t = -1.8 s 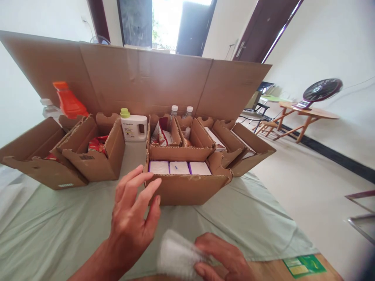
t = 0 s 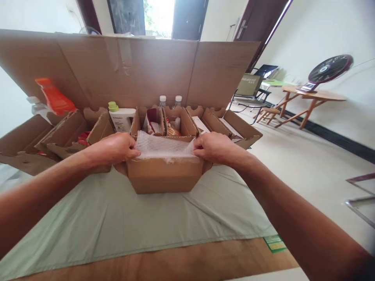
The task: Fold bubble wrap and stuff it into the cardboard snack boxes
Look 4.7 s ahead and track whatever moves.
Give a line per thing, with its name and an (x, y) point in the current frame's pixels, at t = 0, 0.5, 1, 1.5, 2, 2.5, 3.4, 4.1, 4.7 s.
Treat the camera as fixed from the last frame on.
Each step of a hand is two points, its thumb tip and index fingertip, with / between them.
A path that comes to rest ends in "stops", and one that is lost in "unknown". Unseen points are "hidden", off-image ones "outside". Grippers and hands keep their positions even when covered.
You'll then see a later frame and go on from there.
cardboard box of purple-white packs: (166, 169) (166, 169) (166, 169) (166, 169) (153, 151) (89, 205) (97, 170) (104, 133) (104, 133)
cardboard box of red snack bags: (83, 137) (83, 137) (83, 137) (83, 137) (83, 137) (83, 137) (83, 137) (83, 137) (51, 141)
bubble wrap sheet: (166, 147) (167, 155) (166, 157) (165, 157) (154, 133) (96, 188) (106, 170) (118, 126) (118, 126)
left hand: (136, 155)/(127, 158) (142, 166)/(134, 163) (151, 155)/(147, 160) (120, 171)/(117, 157) (114, 175)/(116, 164) (88, 244)/(77, 216) (126, 232)/(98, 213) (126, 187)/(120, 170) (86, 230)/(84, 214)
right hand: (200, 153)/(200, 157) (199, 157)/(197, 159) (192, 154)/(187, 159) (207, 172)/(207, 160) (195, 171)/(194, 160) (134, 188)/(139, 162) (131, 169)/(131, 160) (142, 168)/(137, 168) (82, 146)/(77, 146)

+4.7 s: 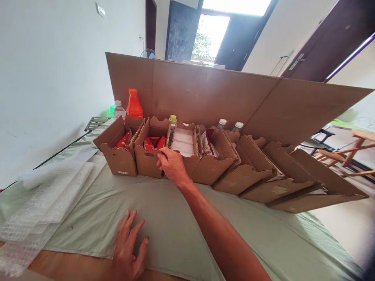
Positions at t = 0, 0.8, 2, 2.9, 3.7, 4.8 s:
cardboard box of red snack bags: (151, 149) (210, 262) (213, 192) stops
bubble wrap strip: hidden hidden (58, 194) (151, 251) (147, 238) (145, 241)
left hand: (141, 238)/(144, 221) (155, 267)/(152, 253) (48, 199)/(49, 200) outside outside (128, 278)/(134, 265)
right hand: (158, 155)/(153, 153) outside/(255, 247) (241, 251)/(235, 240) (180, 271)/(171, 251) outside outside

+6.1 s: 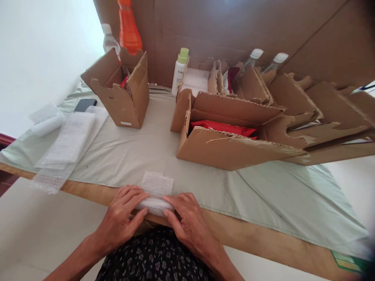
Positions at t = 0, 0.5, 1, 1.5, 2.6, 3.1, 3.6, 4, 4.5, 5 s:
cardboard box of red snack bags: (230, 137) (230, 137) (230, 137) (231, 140) (233, 133) (227, 144) (226, 163) (150, 158) (170, 145) (160, 128)
bubble wrap strip: (156, 199) (159, 189) (181, 210) hidden (203, 127) (195, 136) (188, 154) (126, 159) (151, 126) (158, 103)
left hand: (145, 204)/(150, 194) (139, 203)/(138, 191) (180, 216)/(182, 203) (200, 144)/(215, 142) (188, 148)/(177, 118) (205, 156)/(192, 142) (195, 181)/(183, 167) (131, 180)/(125, 176) (144, 150)/(139, 135) (139, 137)/(142, 123)
right hand: (166, 209)/(161, 198) (170, 201)/(164, 191) (194, 230)/(185, 208) unknown

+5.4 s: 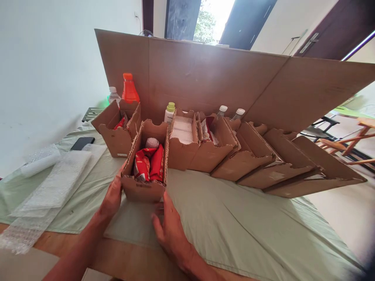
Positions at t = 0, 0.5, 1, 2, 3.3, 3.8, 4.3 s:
cardboard box of red snack bags: (148, 164) (150, 143) (154, 136) stops
cardboard box of mixed snack packets: (117, 128) (117, 128) (117, 128) (122, 194) (217, 190) stops
bubble wrap strip: (152, 144) (155, 128) (161, 122) stops
bubble wrap sheet: (56, 182) (56, 182) (56, 182) (56, 182) (67, 171) (76, 179) (175, 267)
left hand: (119, 173)/(131, 162) (137, 166)/(139, 163) (141, 153)/(138, 150) (93, 190)/(86, 167) (79, 180)/(75, 174) (57, 190)/(63, 186) (158, 263)/(162, 260)
right hand: (155, 214)/(162, 187) (159, 196)/(163, 175) (160, 195)/(159, 178) (171, 198)/(167, 187) (245, 239)/(239, 225) (206, 244)/(200, 233) (216, 249)/(206, 232)

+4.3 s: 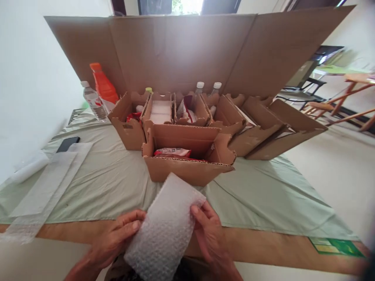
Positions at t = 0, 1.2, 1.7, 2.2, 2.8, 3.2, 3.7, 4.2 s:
bubble wrap sheet: (164, 228) (178, 213) (174, 215) (178, 221) (164, 221) (167, 221) (168, 221) (170, 220)
left hand: (141, 224)/(149, 223) (167, 224)/(174, 205) (151, 210)/(156, 198) (145, 208)/(147, 211) (127, 265)/(142, 242) (148, 244)/(153, 237) (155, 229)/(161, 223) (154, 240)/(159, 223)
right hand: (191, 205)/(186, 195) (197, 215)/(190, 201) (201, 203)/(196, 193) (205, 217)/(206, 210) (151, 259)/(146, 252) (169, 249)/(163, 231) (185, 243)/(180, 228) (176, 239)/(166, 228)

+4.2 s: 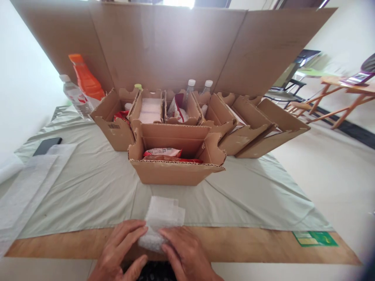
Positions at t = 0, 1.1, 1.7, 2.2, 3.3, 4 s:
bubble wrap sheet: (161, 225) (166, 234) (173, 242) (236, 120) (187, 150) (188, 150)
left hand: (143, 248)/(148, 229) (162, 229)/(162, 208) (165, 250)/(173, 228) (139, 171)/(141, 152) (136, 181)/(149, 175) (138, 179)/(133, 159)
right hand: (167, 244)/(156, 234) (173, 235)/(164, 229) (180, 252)/(174, 219) (239, 115)/(248, 93) (189, 152)/(189, 154) (201, 149)/(196, 148)

